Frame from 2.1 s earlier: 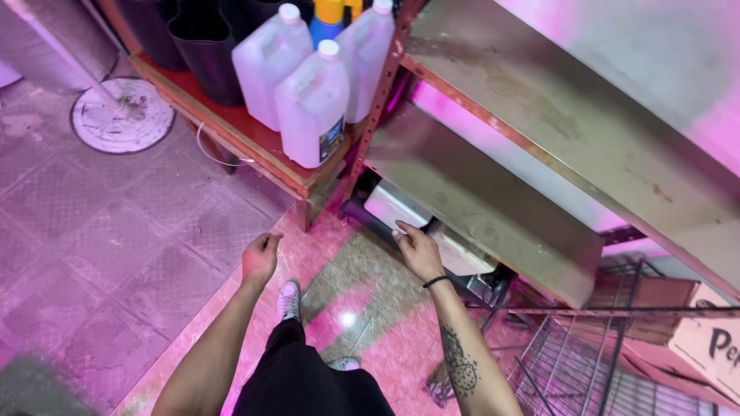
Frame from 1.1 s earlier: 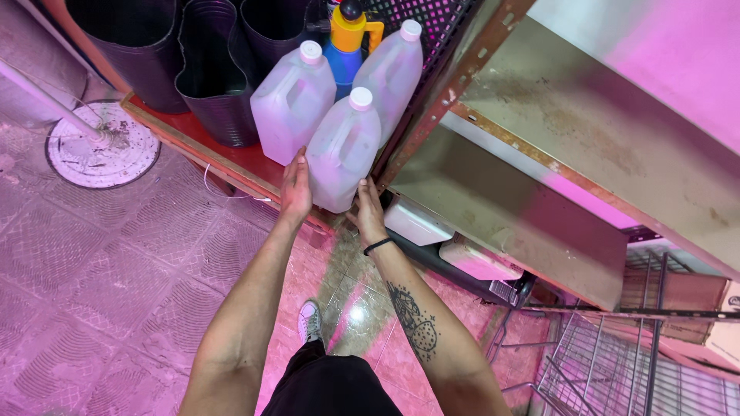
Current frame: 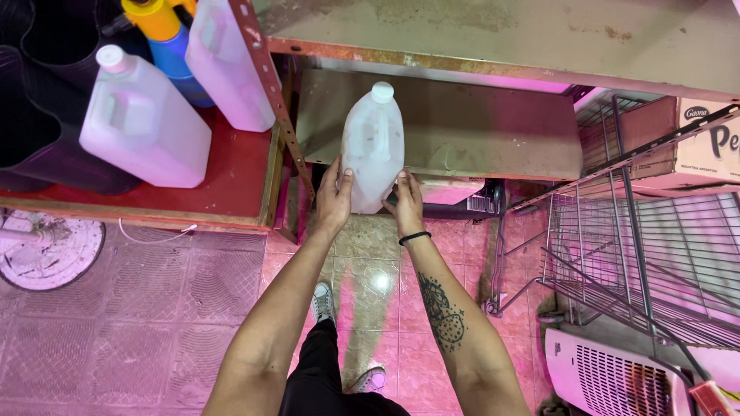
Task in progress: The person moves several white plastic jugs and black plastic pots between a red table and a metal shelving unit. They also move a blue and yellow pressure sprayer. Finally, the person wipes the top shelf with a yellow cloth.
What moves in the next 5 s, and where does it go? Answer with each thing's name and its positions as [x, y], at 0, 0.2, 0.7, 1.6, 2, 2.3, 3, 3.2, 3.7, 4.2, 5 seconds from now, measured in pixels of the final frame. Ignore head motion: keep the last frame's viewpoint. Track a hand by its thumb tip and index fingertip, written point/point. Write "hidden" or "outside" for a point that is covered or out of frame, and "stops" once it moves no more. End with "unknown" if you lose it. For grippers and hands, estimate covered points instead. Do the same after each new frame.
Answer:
white plastic jug with dark label: [372, 148] [369, 131] [368, 117] [363, 109] stops
white plastic jug: [145, 121] [145, 121] [145, 121] [145, 121] [145, 121] [145, 121] [212, 174] [282, 208] [424, 224] [450, 166] [441, 124]
left hand: [349, 171]/[340, 156] [346, 150]/[337, 138] [346, 119]/[335, 107] [141, 207]/[144, 197] [79, 168]/[80, 156] [85, 158]/[96, 146] [175, 220]/[183, 208] [249, 252]/[247, 231] [399, 256]/[392, 235] [425, 187]/[415, 174] [419, 125]/[410, 117]
right hand: [402, 172]/[404, 166] [394, 153]/[397, 149] [387, 122]/[393, 118] [272, 190]/[276, 178] [179, 158]/[191, 147] [167, 130]/[188, 126] [252, 184]/[253, 172] [327, 228]/[325, 209] [459, 252]/[454, 237] [482, 191]/[475, 182] [470, 130]/[466, 130]

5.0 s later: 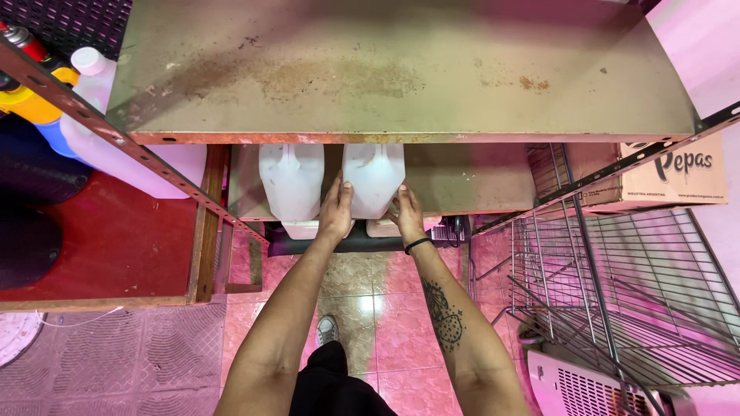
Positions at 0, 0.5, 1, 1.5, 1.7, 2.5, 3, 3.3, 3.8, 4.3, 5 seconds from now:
white plastic jug: [121, 144] [121, 144] [121, 144] [121, 144] [121, 144] [104, 152] [166, 291] [296, 334] [458, 300] [476, 214] [472, 175]
left hand: [348, 182]/[341, 171] [307, 276]/[308, 260] [191, 370]/[210, 349] [89, 272]/[105, 254] [62, 213]/[75, 197] [34, 173]/[60, 159] [109, 355]/[111, 318] [264, 392]/[253, 353] [437, 331]/[420, 297] [458, 238]/[442, 216] [458, 182]/[441, 166]
right hand: [402, 183]/[402, 179] [379, 264]/[377, 250] [285, 371]/[278, 345] [178, 282]/[184, 260] [141, 225]/[157, 200] [109, 177]/[147, 160] [207, 324]/[220, 287] [333, 361]/[338, 328] [490, 332]/[490, 308] [503, 242]/[501, 228] [497, 183]/[494, 177]

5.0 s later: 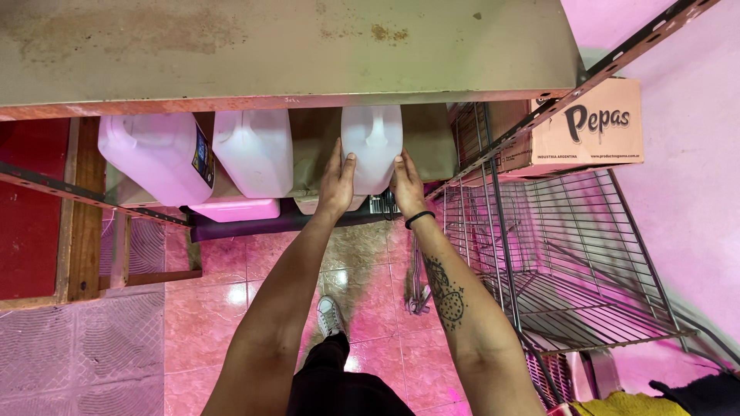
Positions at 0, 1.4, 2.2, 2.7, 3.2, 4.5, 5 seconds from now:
blue and yellow pressure sprayer: outside outside outside outside outside [410, 307] [439, 193]
left hand: [353, 154]/[340, 137] outside outside outside outside [383, 319]/[377, 288] [417, 206]/[408, 184]
right hand: [396, 153]/[400, 147] [34, 295]/[46, 269] outside outside outside [433, 326]/[434, 303] [458, 204]/[457, 198]

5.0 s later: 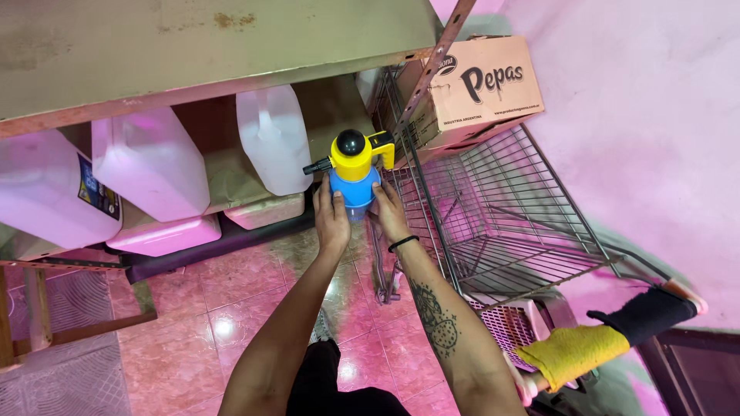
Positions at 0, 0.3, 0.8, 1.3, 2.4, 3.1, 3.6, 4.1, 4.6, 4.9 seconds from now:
blue and yellow pressure sprayer: [353, 173] [354, 137] [352, 115] stops
left hand: [335, 191]/[324, 171] [335, 155]/[324, 137] [334, 129]/[323, 111] [338, 180]/[328, 161] outside outside outside outside outside outside
right hand: [372, 180]/[375, 176] [370, 143]/[371, 140] [369, 118]/[372, 117] [361, 167]/[363, 168] outside/[7, 378] outside outside outside outside outside

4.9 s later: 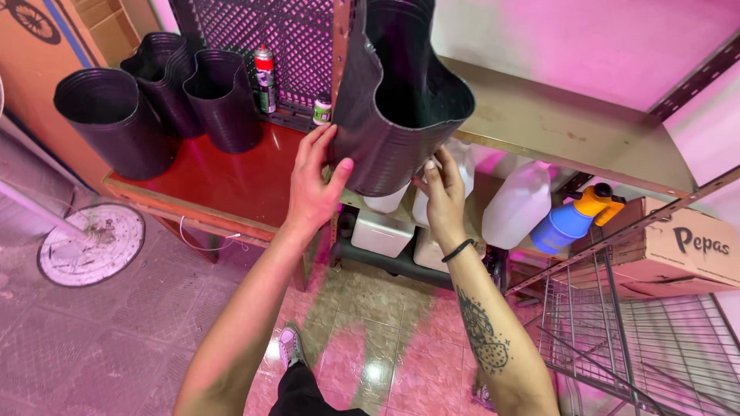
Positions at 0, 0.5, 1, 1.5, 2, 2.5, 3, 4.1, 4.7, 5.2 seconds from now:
pinched black plastic pot: [399, 98] [422, 58] [424, 44] [399, 65] stops
wide black plastic pot: [113, 121] [113, 121] [113, 121] [113, 121] [113, 121] [113, 121] [113, 121] [143, 139] [307, 160] [501, 99]
left hand: [349, 160]/[335, 127] [380, 86]/[378, 57] [385, 55]/[381, 34] [368, 98]/[364, 70] [245, 208]/[238, 195] [133, 208]/[132, 206] [86, 163]/[87, 164] [125, 184]/[117, 172] [294, 232]/[264, 198] [453, 161]/[435, 119]
right hand: [429, 163]/[437, 140] [438, 102]/[454, 87] [439, 71]/[452, 60] [430, 107]/[440, 91] [333, 198]/[331, 184] [234, 180]/[234, 175] [176, 141]/[179, 145] [198, 149]/[200, 146] [364, 211]/[363, 182] [511, 178]/[538, 143]

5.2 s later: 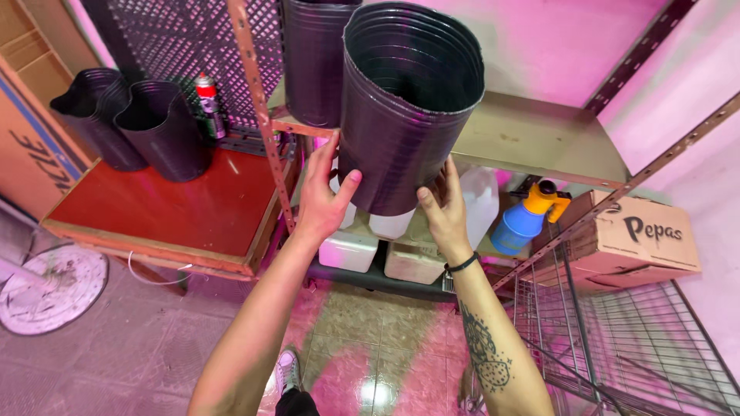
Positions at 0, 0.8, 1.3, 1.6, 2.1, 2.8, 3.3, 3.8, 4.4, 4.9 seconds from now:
wide black plastic pot: [405, 106] [428, 73] stops
bent black plastic pot: [164, 129] [164, 129] [164, 129] [164, 129] [164, 129] [164, 129] [168, 122] [154, 117] [189, 152] [363, 163]
left hand: [357, 173]/[335, 132] [388, 102]/[379, 76] [382, 112]/[372, 89] [324, 188]/[317, 165] [198, 242]/[195, 234] [130, 165]/[133, 164] [138, 149]/[145, 143] [127, 151]/[133, 144] [176, 210]/[151, 186] [334, 243]/[302, 197]
right hand: [418, 184]/[446, 147] [432, 115]/[460, 95] [433, 123]/[456, 110] [397, 197]/[402, 175] [285, 237]/[283, 222] [210, 155]/[214, 158] [198, 131]/[207, 138] [192, 134]/[203, 136] [249, 192]/[254, 168] [412, 224]/[417, 190]

